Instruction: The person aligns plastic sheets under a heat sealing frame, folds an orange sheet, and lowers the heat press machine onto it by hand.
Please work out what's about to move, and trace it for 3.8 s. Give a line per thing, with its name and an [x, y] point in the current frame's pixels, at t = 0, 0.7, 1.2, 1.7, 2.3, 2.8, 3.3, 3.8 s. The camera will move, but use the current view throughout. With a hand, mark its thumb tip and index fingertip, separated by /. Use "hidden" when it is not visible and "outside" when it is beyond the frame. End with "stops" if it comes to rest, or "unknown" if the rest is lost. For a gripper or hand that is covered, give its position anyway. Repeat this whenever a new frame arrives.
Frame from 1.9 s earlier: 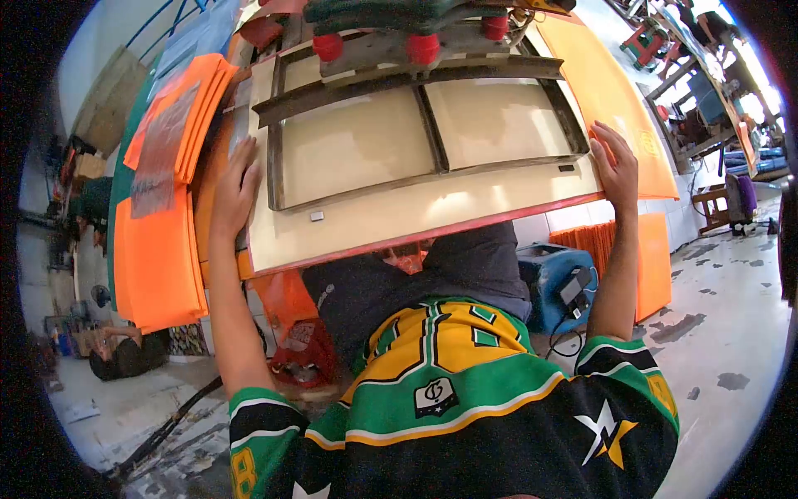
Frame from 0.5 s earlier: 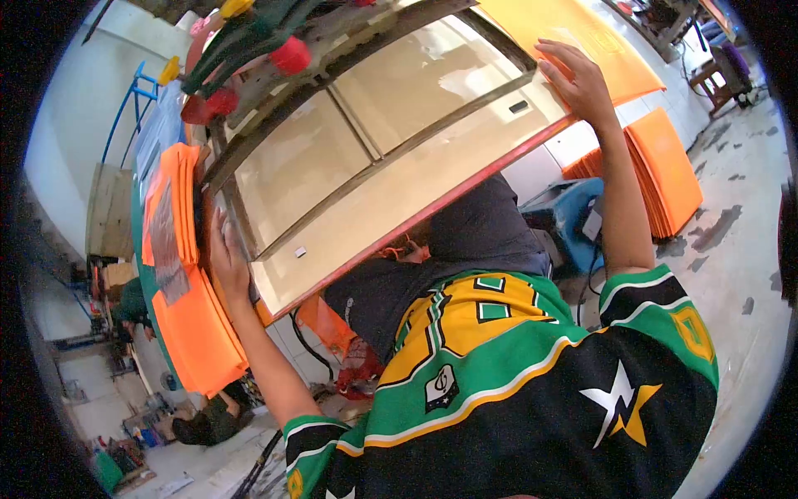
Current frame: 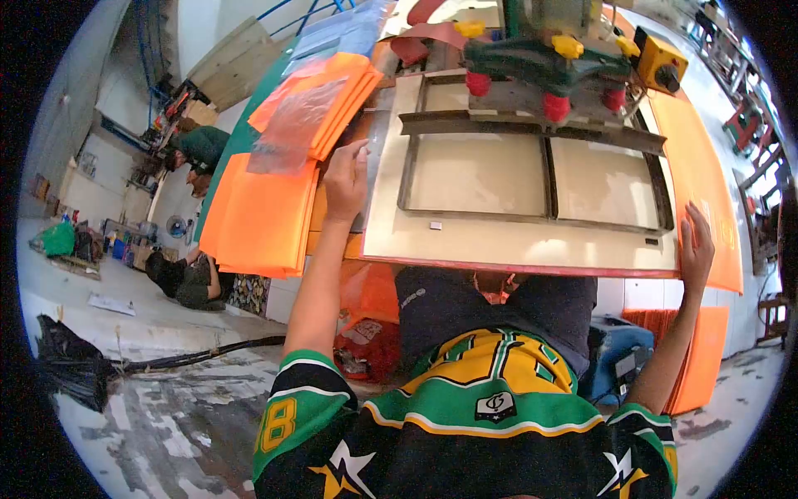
orange plastic sheet: [258, 215] [258, 215] [259, 219] [279, 227] [357, 303] [455, 339] [445, 325] [453, 328]
left hand: [362, 153]/[364, 142] [288, 267]/[267, 235] [268, 280]/[264, 265] [278, 296]/[274, 285] [336, 427]/[355, 437] [482, 403]/[497, 394] [512, 384]/[520, 373] [497, 402]/[513, 381]
right hand: [687, 222]/[690, 207] [690, 220]/[693, 207] [690, 219]/[693, 206] [713, 220]/[710, 204] [516, 329]/[472, 302] [467, 303]/[467, 281] [460, 315]/[460, 285] [476, 344]/[449, 300]

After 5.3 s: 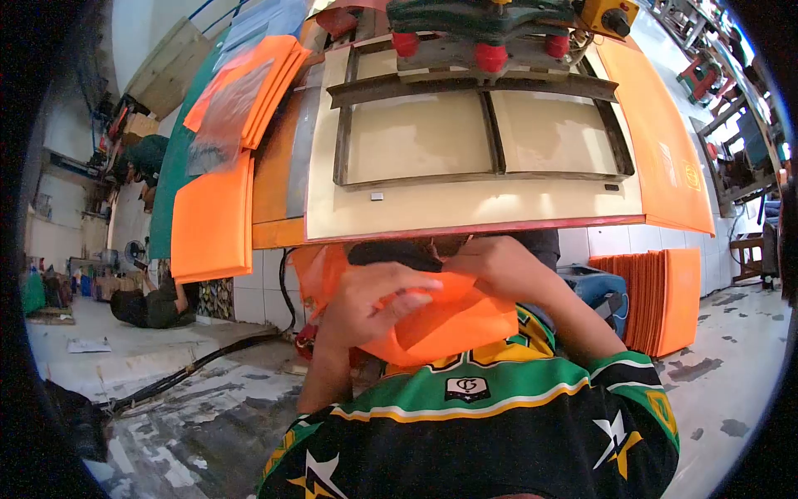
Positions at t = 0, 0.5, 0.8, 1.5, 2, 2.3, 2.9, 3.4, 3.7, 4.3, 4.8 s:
orange plastic sheet: [436, 324] [442, 298] [452, 297] [463, 299] [458, 300] [462, 301] [538, 258] [555, 289] [542, 302] [550, 267] [515, 246]
left hand: [424, 298]/[431, 282] [450, 189]/[441, 158] [451, 189]/[448, 154] [455, 188]/[449, 154] [455, 188]/[445, 151] [438, 194]/[427, 153] [389, 243]/[388, 235] [361, 284]/[342, 270] [364, 347]/[342, 308] [282, 263]/[274, 263] [333, 208]/[333, 221]
right hand: [469, 281]/[454, 273] [503, 259]/[476, 244] [505, 260]/[478, 240] [501, 260]/[481, 247] [499, 262]/[477, 246] [512, 262]/[489, 246] [639, 250]/[639, 222] [666, 294]/[661, 279] [699, 306]/[688, 283] [715, 250]/[712, 246] [642, 192]/[641, 204]

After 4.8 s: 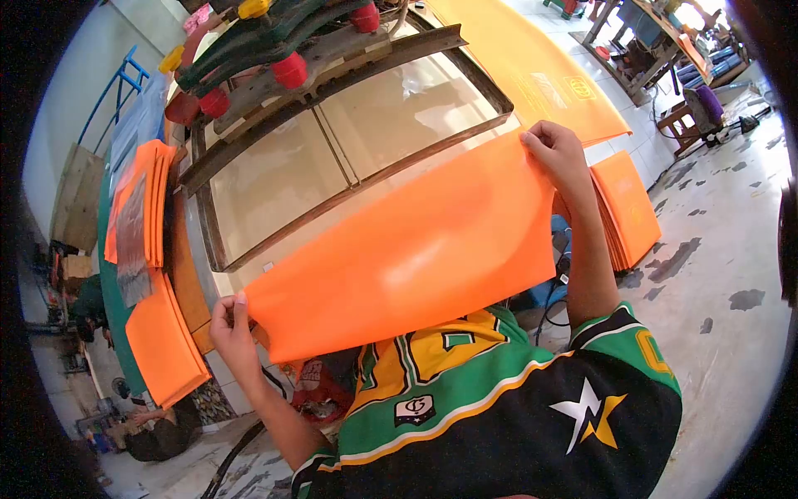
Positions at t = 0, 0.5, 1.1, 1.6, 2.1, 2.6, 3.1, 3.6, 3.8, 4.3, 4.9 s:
orange plastic sheet: [405, 256] [392, 245] [370, 229] [360, 196] [353, 186] [348, 171] [345, 167] [345, 161] stops
left hand: [236, 295]/[244, 306] [231, 277]/[234, 292] [221, 265]/[225, 264] [209, 212]/[213, 209] [198, 159]/[202, 157] [193, 144]/[197, 142] [191, 143]/[196, 142] unknown
right hand: [524, 133]/[530, 145] [508, 121]/[518, 130] [499, 103]/[496, 107] [468, 70]/[471, 75] [435, 39]/[431, 42] [412, 22]/[417, 27] [412, 22]/[417, 28] unknown

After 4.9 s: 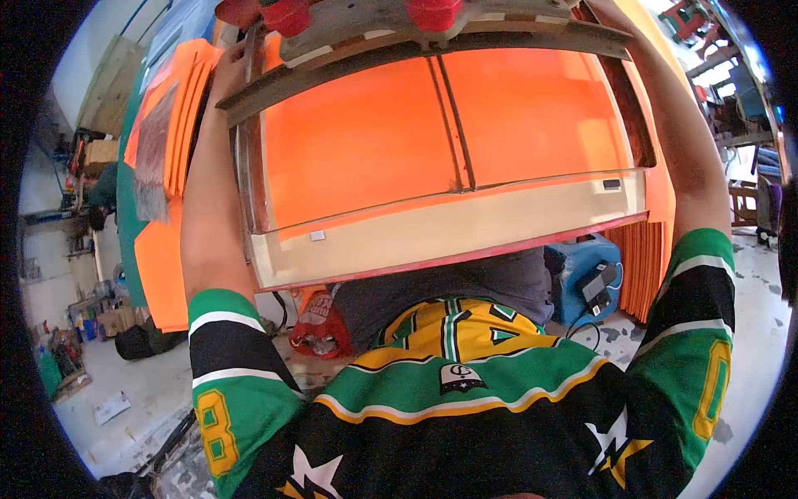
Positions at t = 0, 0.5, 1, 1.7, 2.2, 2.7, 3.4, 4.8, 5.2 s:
left hand: [258, 40]/[265, 43] [246, 48]/[255, 45] [252, 51]/[256, 43] [246, 52]/[249, 50] [241, 59]/[245, 50] [242, 55]/[245, 50] [253, 39]/[259, 42] [261, 43]/[262, 41] [261, 45]/[261, 42]

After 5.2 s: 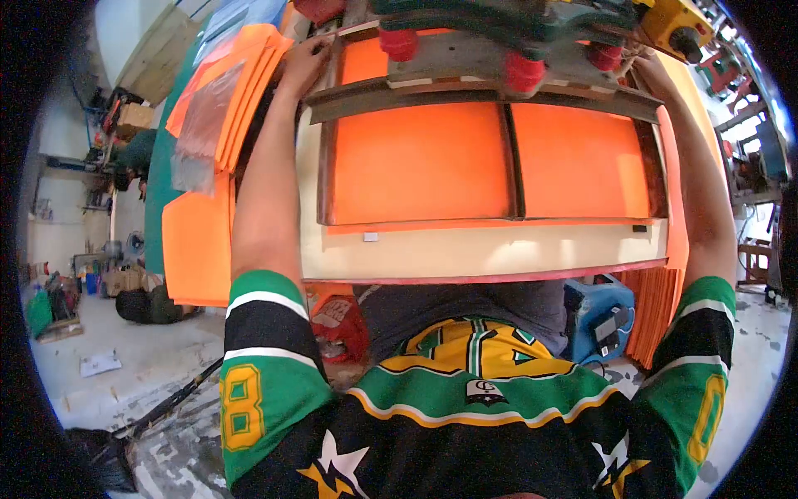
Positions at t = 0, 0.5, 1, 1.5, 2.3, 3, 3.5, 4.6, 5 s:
left hand: [332, 44]/[331, 41] [317, 49]/[319, 41] [320, 48]/[323, 47] [318, 48]/[323, 43] [319, 46]/[324, 41] [317, 44]/[323, 39] [316, 47]/[320, 35] [330, 43]/[331, 35] [331, 44]/[331, 32]

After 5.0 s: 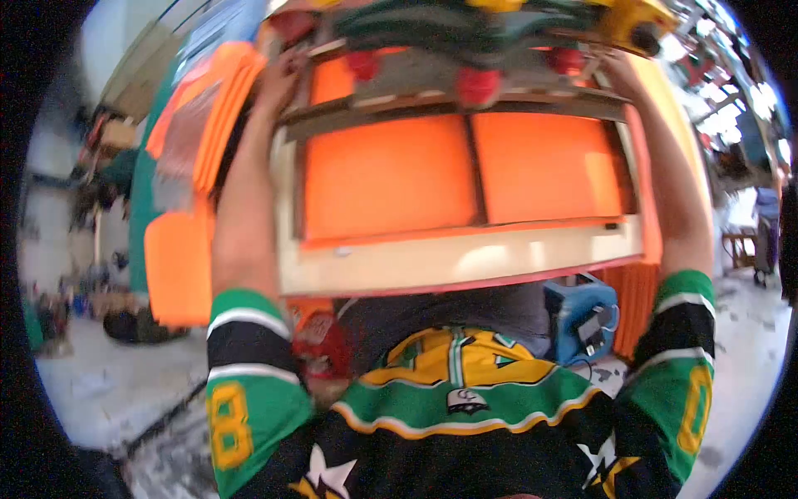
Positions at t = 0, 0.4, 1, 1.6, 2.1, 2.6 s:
left hand: [303, 63]/[303, 51] [295, 66]/[295, 58] [290, 72]/[293, 64] [289, 68]/[292, 59] [292, 71]/[297, 57] [292, 71]/[296, 54]

